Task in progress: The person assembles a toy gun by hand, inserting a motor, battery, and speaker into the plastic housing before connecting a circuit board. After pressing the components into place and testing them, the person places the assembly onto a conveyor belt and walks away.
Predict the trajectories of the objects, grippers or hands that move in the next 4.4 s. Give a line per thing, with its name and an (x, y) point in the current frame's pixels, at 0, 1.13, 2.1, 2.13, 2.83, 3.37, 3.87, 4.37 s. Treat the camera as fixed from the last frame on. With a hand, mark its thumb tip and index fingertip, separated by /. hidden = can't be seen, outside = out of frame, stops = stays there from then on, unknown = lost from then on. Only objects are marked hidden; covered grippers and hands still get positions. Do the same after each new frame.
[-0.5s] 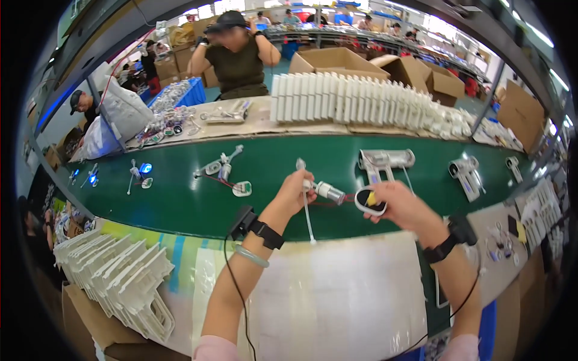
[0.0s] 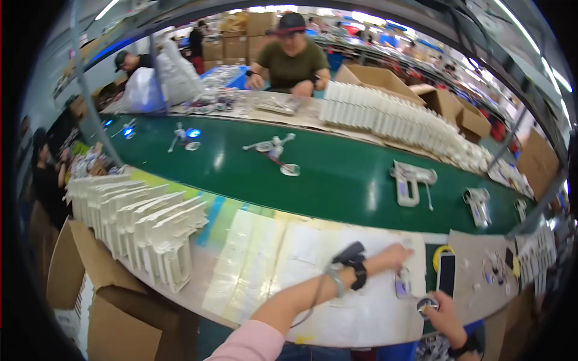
wired motor, battery and display assembly: (275, 153) (277, 156) (285, 169) (285, 170) (287, 170) (325, 203) (402, 286) (370, 324)
left hand: (410, 262)/(408, 255) (284, 154)/(274, 154) (288, 165)/(271, 156) (288, 165)/(270, 155) (280, 156)/(277, 160) (302, 183)/(307, 186) (380, 273)/(358, 254) (357, 302)/(355, 292)
right hand: (424, 311)/(426, 301) (300, 181)/(301, 169) (311, 188)/(307, 181) (312, 189)/(308, 182) (315, 194)/(309, 182) (366, 215)/(358, 204) (403, 322)/(412, 313) (391, 334)/(396, 317)

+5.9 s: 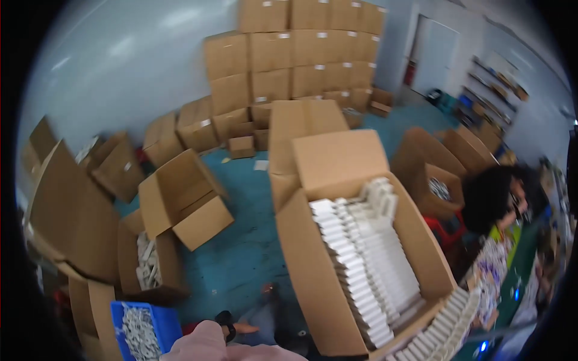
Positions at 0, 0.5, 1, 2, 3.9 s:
pale green water bottle with handle: hidden hidden (294, 126) (321, 75) (465, 96)
left hand: (261, 333)/(257, 331) (212, 258)/(217, 266) (201, 221)/(198, 224) (247, 107)/(250, 103) (464, 91)/(465, 95)

